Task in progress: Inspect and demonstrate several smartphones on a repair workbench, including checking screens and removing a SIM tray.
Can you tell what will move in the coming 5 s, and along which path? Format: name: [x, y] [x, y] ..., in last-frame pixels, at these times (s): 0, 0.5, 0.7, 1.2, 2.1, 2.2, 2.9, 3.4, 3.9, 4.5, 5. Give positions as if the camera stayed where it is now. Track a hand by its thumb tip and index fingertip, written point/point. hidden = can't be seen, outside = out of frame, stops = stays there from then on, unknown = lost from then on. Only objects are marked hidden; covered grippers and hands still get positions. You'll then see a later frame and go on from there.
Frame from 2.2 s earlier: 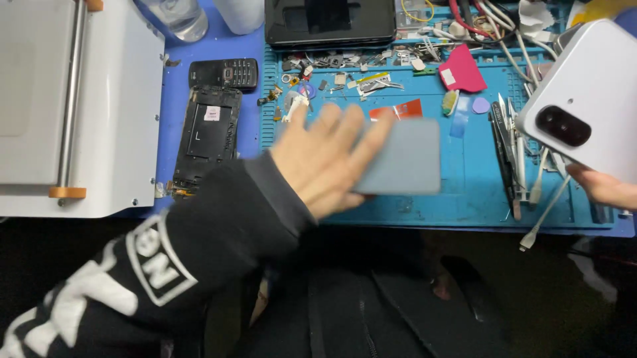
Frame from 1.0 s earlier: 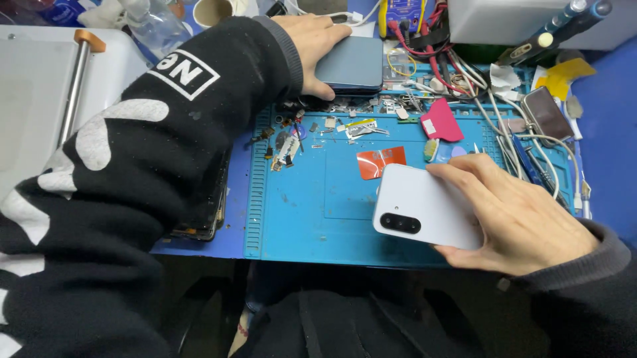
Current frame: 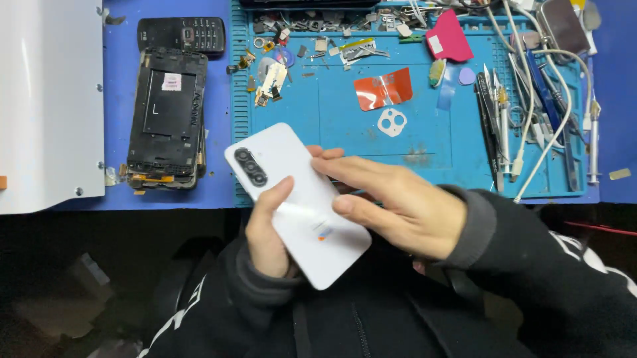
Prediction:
white smartphone: [298, 204] [276, 166] [284, 164] [284, 159] [286, 178] [294, 181] [335, 164] [334, 160] [328, 151] [311, 139] [281, 139]
red-orange plastic film: [383, 89] [420, 76] [580, 32] [521, 45] stops
white camera lens cover: [391, 122] [391, 122] [391, 122] [396, 128] [291, 80] stops
left hand: [291, 185]/[322, 147] [276, 157]/[316, 112] [279, 153]/[323, 116] [283, 146]/[325, 112] [247, 167]/[315, 122] [243, 152]/[312, 119] [351, 169]/[308, 103] [354, 177]/[302, 99] [338, 177]/[331, 101] [317, 139]/[304, 92] [240, 116]/[312, 90]
right hand: [347, 199]/[335, 146] [454, 64]/[462, 34] [590, 55]/[596, 50] [395, 155]/[400, 114] [297, 70]/[291, 35] [338, 72]/[338, 37] [376, 179]/[369, 157] [414, 160]/[411, 136] [438, 155]/[439, 130] [501, 139]/[510, 113] [516, 151]/[536, 145]

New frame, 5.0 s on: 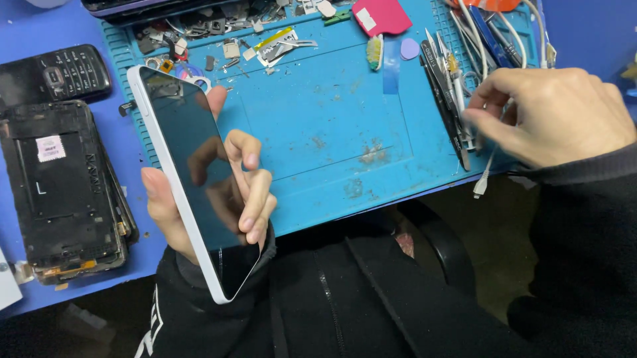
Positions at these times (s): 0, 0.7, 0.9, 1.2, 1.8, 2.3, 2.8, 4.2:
white smartphone: [194, 182] [204, 189] [217, 190] [217, 187] [221, 184] [230, 190] [238, 189] [230, 191]
left hand: [124, 176]/[220, 107] [137, 174]/[239, 107] [152, 177]/[253, 107] [156, 174]/[253, 119] [158, 170]/[253, 116] [172, 172]/[254, 120] [174, 175]/[251, 121] [155, 176]/[248, 135]
right hand: [470, 116]/[490, 105] [466, 126]/[476, 87] [468, 127]/[481, 88] [501, 103]/[518, 59] [472, 169]/[479, 151] [466, 172]/[475, 159] [426, 156]/[419, 146] [389, 169]/[382, 166]

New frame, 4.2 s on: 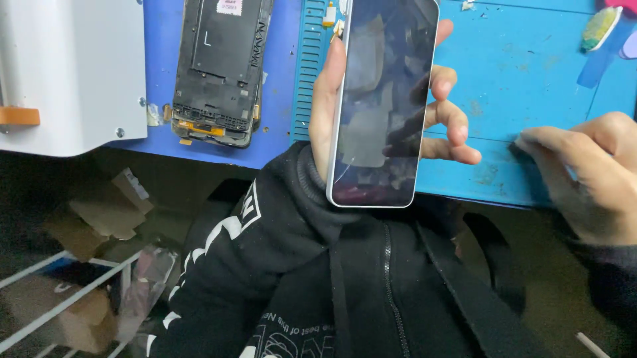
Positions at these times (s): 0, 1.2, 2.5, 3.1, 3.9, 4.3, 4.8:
white smartphone: [383, 94] [398, 87] [465, 115] [473, 123] [478, 124] [467, 113] [467, 117]
bent metal SIM ejector pin: hidden [419, 224] [545, 70] [577, 37] [573, 33] [557, 17] [554, 21]
left hand: [328, 44]/[433, 41] [348, 42]/[437, 39] [483, 126]/[452, 42] [494, 155]/[451, 41] [497, 160]/[455, 36] [497, 148]/[451, 32] [495, 161]/[450, 39]
right hand: [530, 151]/[530, 143] [439, 233]/[442, 218] [544, 70]/[590, 74] [570, 46]/[618, 42] [561, 48]/[605, 40] [572, 44]/[578, 28] [561, 42]/[569, 39]

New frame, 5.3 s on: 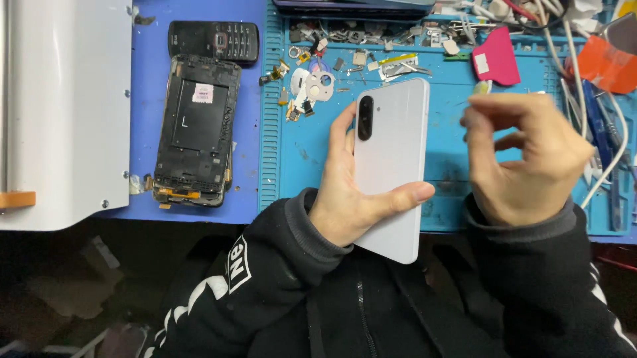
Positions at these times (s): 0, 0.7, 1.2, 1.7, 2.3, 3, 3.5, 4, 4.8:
white smartphone: [391, 169] [393, 182] [385, 186] [379, 185] [381, 177] [381, 178] [378, 176] [352, 179] [283, 173]
white SIM tray: hidden hidden hidden hidden hidden hidden [425, 111] [422, 123] [348, 114]
left hand: [426, 197]/[370, 107] [421, 187]/[363, 94] [414, 190]/[355, 96] [405, 187]/[354, 96] [405, 179]/[350, 92] [404, 176]/[353, 95] [405, 185]/[341, 91] [378, 184]/[307, 95] [214, 144]/[332, 106]
right hand: [466, 114]/[472, 107] [447, 129]/[446, 94] [447, 135]/[434, 104] [439, 134]/[430, 100] [425, 126]/[423, 100] [427, 136]/[426, 105] [435, 115]/[433, 97] [440, 119]/[440, 114] [356, 115]/[350, 85]

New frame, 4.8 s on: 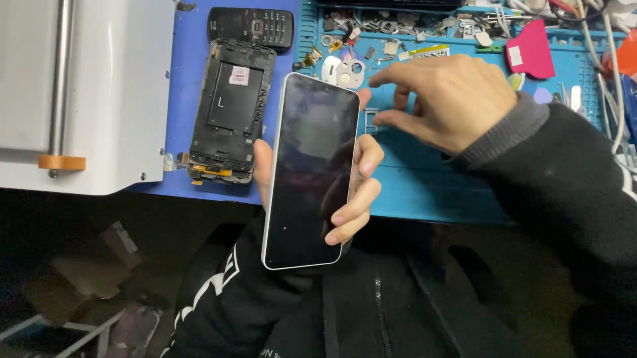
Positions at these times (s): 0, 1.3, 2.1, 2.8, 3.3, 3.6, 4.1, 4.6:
white smartphone: [312, 171] [356, 160] [337, 143] [346, 137] [337, 151] [341, 142] [364, 135] [368, 135]
left hand: [252, 139]/[362, 110] [315, 129]/[388, 79] [281, 93]/[374, 110] [290, 100]/[335, 89] [280, 103]/[344, 82] [293, 100]/[368, 74] [314, 121]/[394, 72] [322, 114]/[406, 86]
right hand: [382, 122]/[378, 93] [374, 228]/[386, 94] [405, 242]/[408, 229] [410, 232]/[385, 212] [415, 226]/[394, 206] [422, 224]/[400, 206] [420, 233]/[408, 220] [421, 232]/[409, 218]

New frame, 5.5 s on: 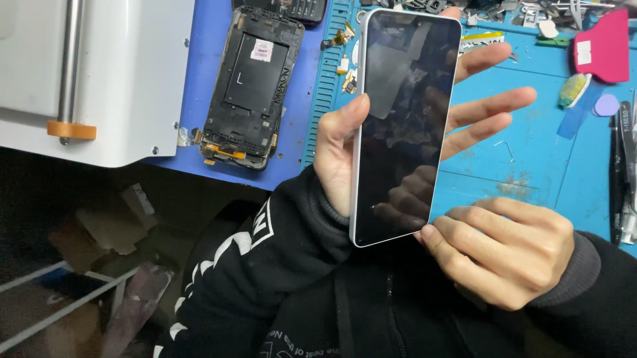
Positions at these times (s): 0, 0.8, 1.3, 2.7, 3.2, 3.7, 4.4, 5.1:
white smartphone: [403, 126] [395, 138] [391, 134] [472, 161] [469, 157] [476, 159] [484, 144] [481, 144]
left hand: [361, 109]/[457, 61] [352, 103]/[459, 67] [340, 85]/[444, 58] [435, 172]/[429, 79] [425, 171]/[426, 75] [441, 173]/[444, 85] [437, 146]/[442, 78] [435, 153]/[442, 79]
right hand: [443, 241]/[431, 223] [438, 250]/[427, 233] [443, 248]/[430, 230] [478, 240]/[457, 242] [477, 245]/[457, 240] [487, 231]/[484, 180] [513, 199]/[502, 164] [516, 193]/[499, 164]

